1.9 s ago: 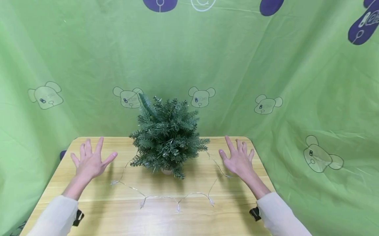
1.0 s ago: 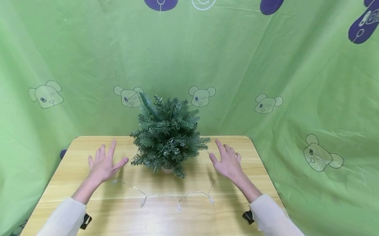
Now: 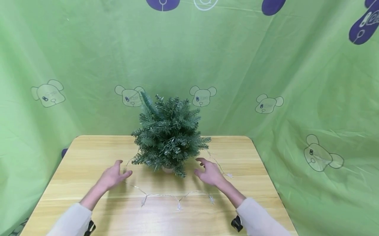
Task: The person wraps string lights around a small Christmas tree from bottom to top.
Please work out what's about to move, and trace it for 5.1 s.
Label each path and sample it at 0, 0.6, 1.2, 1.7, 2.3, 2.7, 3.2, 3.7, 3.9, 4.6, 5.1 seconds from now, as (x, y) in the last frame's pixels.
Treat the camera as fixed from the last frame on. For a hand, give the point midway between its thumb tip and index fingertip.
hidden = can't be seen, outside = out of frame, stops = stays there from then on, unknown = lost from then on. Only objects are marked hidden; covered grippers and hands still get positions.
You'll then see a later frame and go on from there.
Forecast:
star string lights: (169, 196) (169, 196) (169, 196) (169, 196) (165, 194) (165, 195) (165, 196) (165, 193) (166, 193) (167, 189) (170, 186)
left hand: (137, 165) (147, 175) (151, 182) (146, 186) (144, 186) (145, 185) (145, 185) (145, 187) (146, 189) (142, 189) (145, 188)
right hand: (204, 164) (196, 171) (186, 176) (180, 188) (178, 191) (178, 193) (180, 195) (183, 193) (186, 189) (196, 186) (203, 185)

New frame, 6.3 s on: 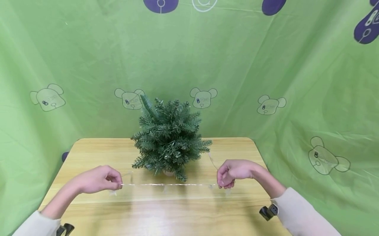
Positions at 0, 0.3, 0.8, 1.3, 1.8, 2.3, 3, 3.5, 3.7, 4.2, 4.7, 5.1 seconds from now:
star string lights: (176, 185) (177, 183) (177, 180) (178, 170) (178, 170) (179, 168) (184, 166) (187, 176) (189, 176) (197, 176) (203, 169) (214, 165)
left hand: (131, 188) (129, 184) (125, 180) (119, 168) (114, 170) (115, 163) (130, 145) (145, 155) (151, 159) (166, 162) (173, 167) (180, 173)
right hand: (230, 185) (233, 184) (237, 182) (242, 174) (249, 172) (250, 172) (253, 173) (253, 173) (253, 172) (251, 171) (257, 156) (275, 133)

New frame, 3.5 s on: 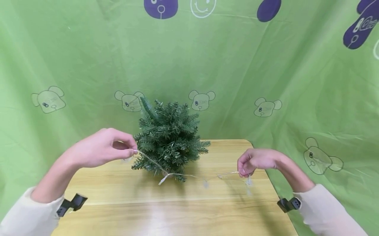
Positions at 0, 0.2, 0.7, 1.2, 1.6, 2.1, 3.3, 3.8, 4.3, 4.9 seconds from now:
star string lights: (186, 175) (188, 176) (196, 175) (202, 168) (212, 164) (225, 157) (222, 156) (225, 158) (229, 160) (224, 156)
left hand: (146, 154) (152, 158) (166, 161) (173, 166) (180, 172) (196, 174) (190, 164) (195, 166) (198, 166) (203, 164)
right hand: (251, 173) (250, 172) (248, 170) (254, 156) (271, 133) (281, 109) (278, 113) stops

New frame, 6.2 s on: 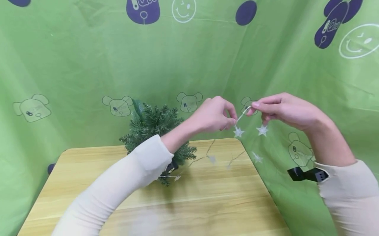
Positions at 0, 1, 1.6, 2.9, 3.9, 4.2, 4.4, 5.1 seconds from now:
star string lights: (212, 147) (198, 129) (191, 120) (182, 124) (180, 125) (179, 125) stops
left hand: (246, 124) (224, 90) (211, 77) (190, 85) (174, 93) (169, 94) (167, 96) (156, 102)
right hand: (259, 110) (256, 111) (252, 113) (251, 121) (248, 124) (245, 124) (244, 125) (242, 122)

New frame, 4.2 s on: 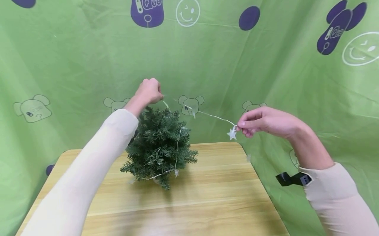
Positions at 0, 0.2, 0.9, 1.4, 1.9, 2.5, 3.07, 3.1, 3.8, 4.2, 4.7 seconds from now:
star string lights: (181, 128) (181, 128) (179, 128) (178, 129) (178, 130) (177, 130) (177, 132) (177, 132) (177, 134) stops
left hand: (171, 97) (169, 99) (158, 104) (153, 107) (152, 104) (148, 111) (148, 117) (148, 117) (179, 102) (194, 118) (183, 116)
right hand: (248, 129) (248, 129) (245, 126) (243, 125) (243, 124) (242, 125) (242, 126) (242, 126) (239, 124) stops

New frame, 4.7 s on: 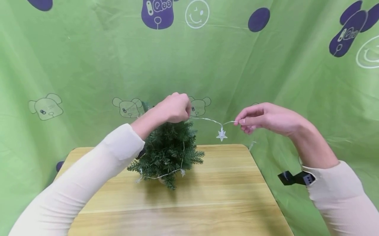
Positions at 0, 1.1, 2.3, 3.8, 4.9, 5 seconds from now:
star string lights: (184, 136) (182, 132) (172, 141) (171, 149) stops
left hand: (191, 116) (159, 104) (135, 142) (147, 143) (158, 138) (157, 138)
right hand: (247, 124) (242, 130) (233, 143) (241, 145) (233, 124) (230, 122)

